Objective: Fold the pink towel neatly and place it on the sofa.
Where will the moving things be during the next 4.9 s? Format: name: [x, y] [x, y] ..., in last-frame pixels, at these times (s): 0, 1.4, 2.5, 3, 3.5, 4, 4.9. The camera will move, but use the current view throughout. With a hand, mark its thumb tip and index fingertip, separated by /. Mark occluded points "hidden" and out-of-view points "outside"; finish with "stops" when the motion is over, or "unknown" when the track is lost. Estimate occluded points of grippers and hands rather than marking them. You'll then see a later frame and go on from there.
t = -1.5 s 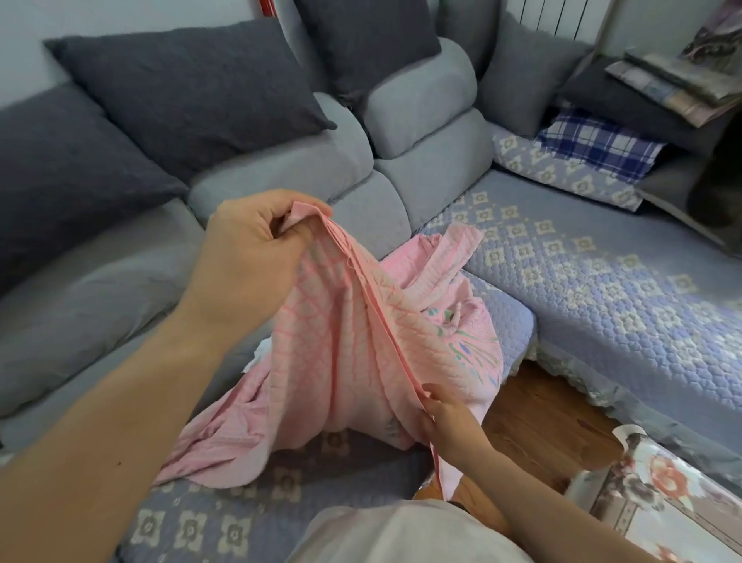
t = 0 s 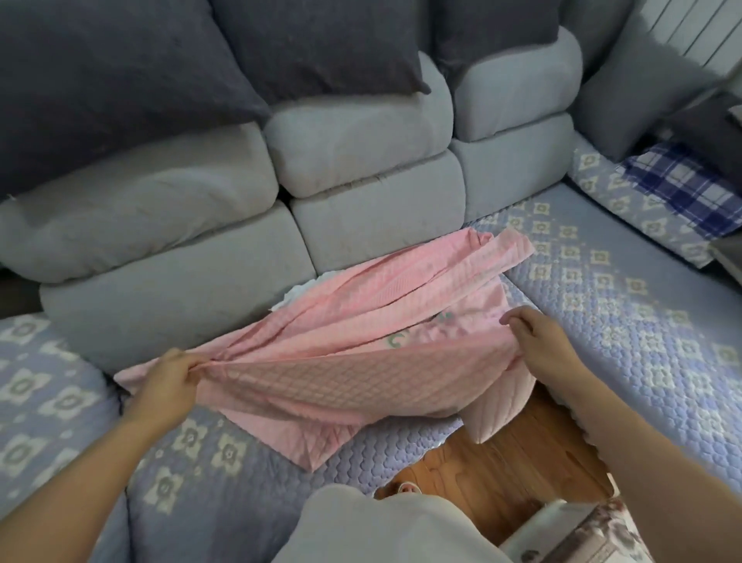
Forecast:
pink floral towel: [359, 342] [419, 284] [444, 320] [444, 329] [444, 331] [442, 333] [447, 340]
left hand: [190, 379]/[203, 371] [490, 346]/[481, 321] [359, 262]/[344, 285] [323, 286]/[320, 307] [321, 296]/[319, 317] [323, 300]/[316, 322] [347, 305]/[336, 322]
right hand: [515, 319]/[500, 325] [463, 322]/[475, 339] [590, 340]/[584, 329] [577, 358]/[562, 353] [585, 369]/[543, 354] [573, 377]/[562, 369] [600, 345]/[618, 361]

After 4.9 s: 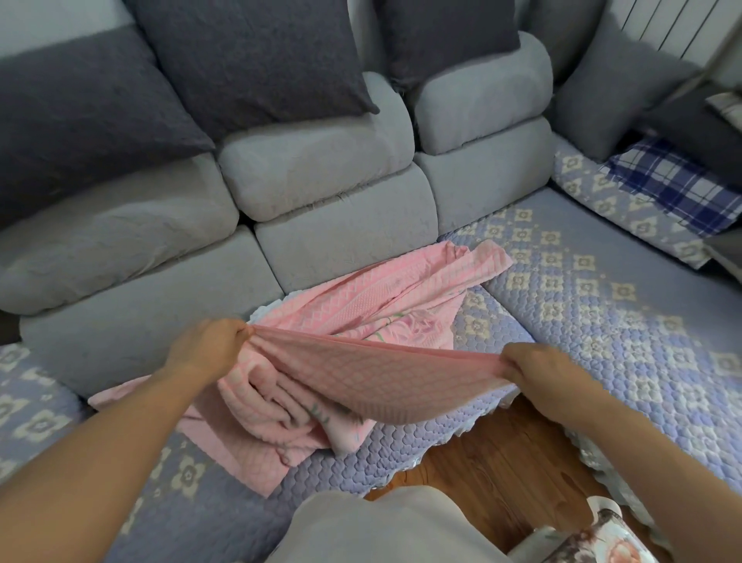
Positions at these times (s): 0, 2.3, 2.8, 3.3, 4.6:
pink floral towel: [342, 360] hidden hidden outside [334, 362]

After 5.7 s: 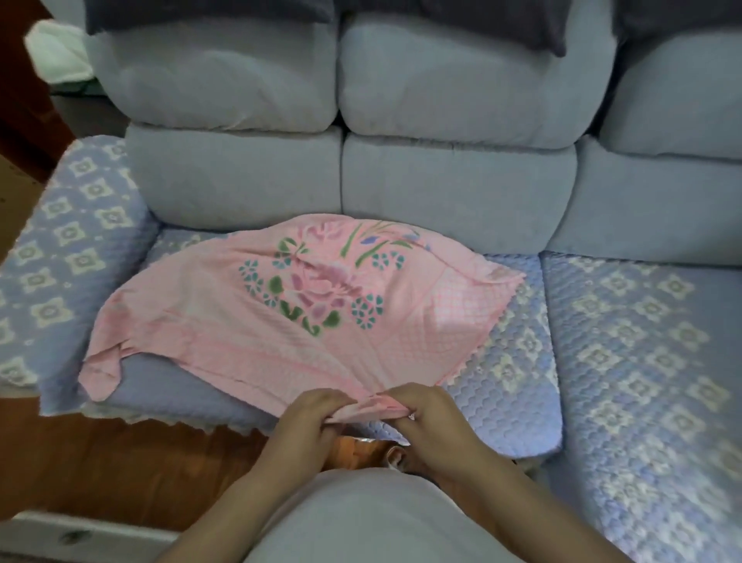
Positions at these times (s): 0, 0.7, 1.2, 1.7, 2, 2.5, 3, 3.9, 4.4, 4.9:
pink floral towel: [313, 311] [248, 301] [245, 297] [249, 296] [252, 297] [245, 302] [231, 306] [169, 323] [160, 315] [195, 298]
left hand: [336, 427]/[358, 408] [310, 377]/[326, 362] [301, 365]/[316, 369] [288, 362]/[296, 369] [282, 367]/[295, 369] [261, 370]/[302, 367] [296, 376]/[304, 378] [273, 355]/[263, 342] [237, 348]/[211, 332] [229, 351]/[232, 342]
right hand: [388, 413]/[367, 408] [408, 355]/[392, 360] [411, 346]/[391, 334] [415, 345]/[422, 341] [404, 343]/[421, 331] [417, 333]/[399, 323] [492, 260]/[461, 266] [283, 354]/[303, 358] [265, 278]/[269, 298] [246, 236]/[228, 247]

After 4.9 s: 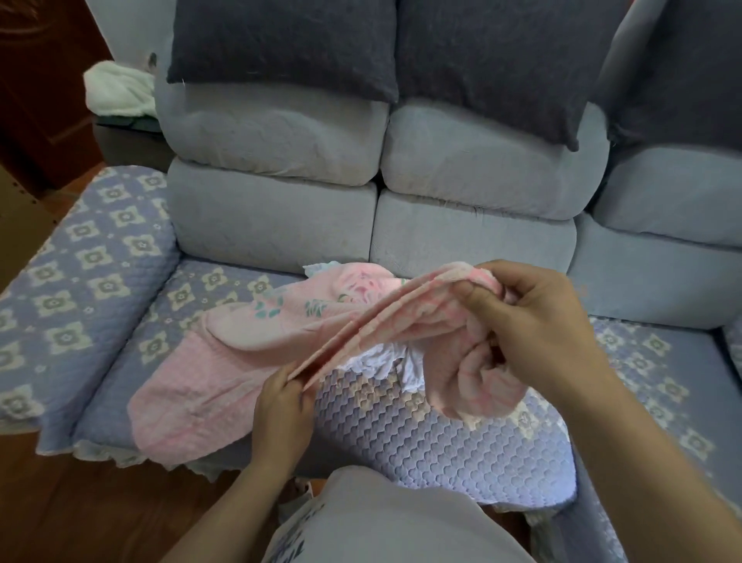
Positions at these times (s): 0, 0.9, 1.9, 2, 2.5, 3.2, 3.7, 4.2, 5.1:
pink floral towel: [325, 331] [388, 355] [403, 352] [399, 354] [384, 363] [362, 351] [381, 356] [384, 336] [502, 77]
left hand: [311, 385]/[310, 376] [368, 346]/[398, 320] [393, 369]/[391, 327] [369, 369]/[392, 348] [309, 361]/[314, 374] [416, 402]/[417, 382] [342, 473]/[338, 439] [370, 375]/[362, 371] [238, 7]/outside
right hand: [455, 283]/[449, 291] [424, 360]/[404, 313] [451, 308]/[502, 332] [449, 320]/[504, 337] [476, 321]/[521, 341] [433, 339]/[470, 353] [487, 259]/[509, 286] [449, 241]/[465, 266] outside

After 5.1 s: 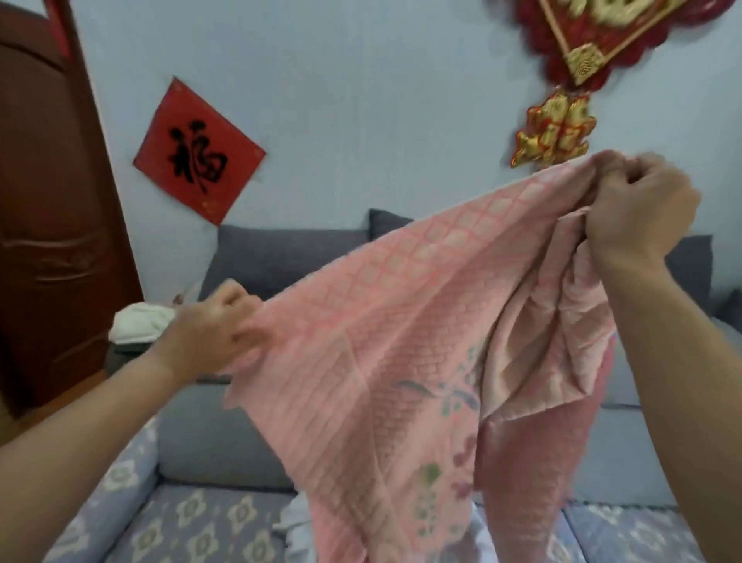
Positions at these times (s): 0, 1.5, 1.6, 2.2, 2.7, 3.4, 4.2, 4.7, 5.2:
pink floral towel: [446, 360] outside outside outside outside outside outside [468, 546] [663, 375]
left hand: [267, 325]/[252, 313] outside outside outside outside outside outside [324, 412]/[317, 389] [360, 151]/[365, 129]
right hand: [622, 147]/[611, 179] outside outside outside outside outside outside [723, 553]/outside outside

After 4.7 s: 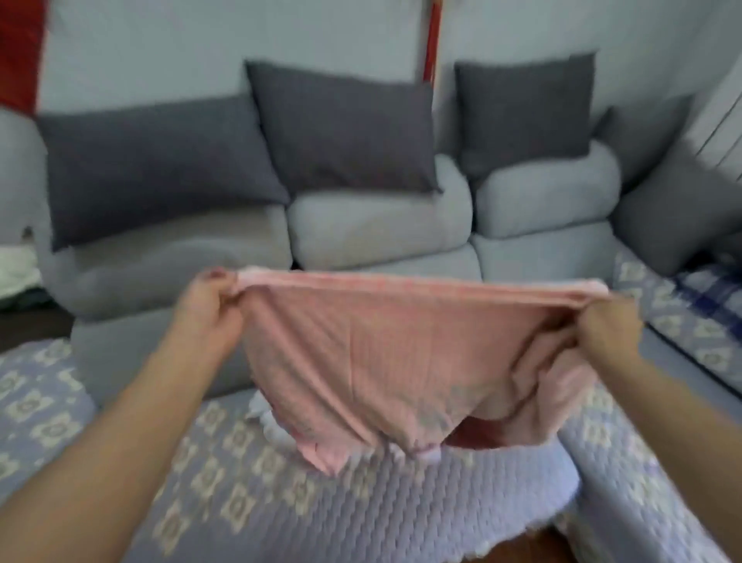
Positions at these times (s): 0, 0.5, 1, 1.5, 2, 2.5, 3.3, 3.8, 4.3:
pink floral towel: [412, 360] [564, 152] [645, 200] outside [514, 284] [490, 431] [555, 363] [509, 376] [491, 431]
left hand: [249, 292]/[231, 270] outside outside outside [314, 277]/[322, 265] [281, 484]/[284, 476] [483, 430]/[499, 411] [473, 426]/[471, 435] [247, 478]/[245, 471]
right hand: [594, 301]/[582, 314] outside outside outside [700, 350]/[710, 335] [598, 535]/[590, 533] [489, 341]/[480, 354] [478, 396]/[479, 400] outside

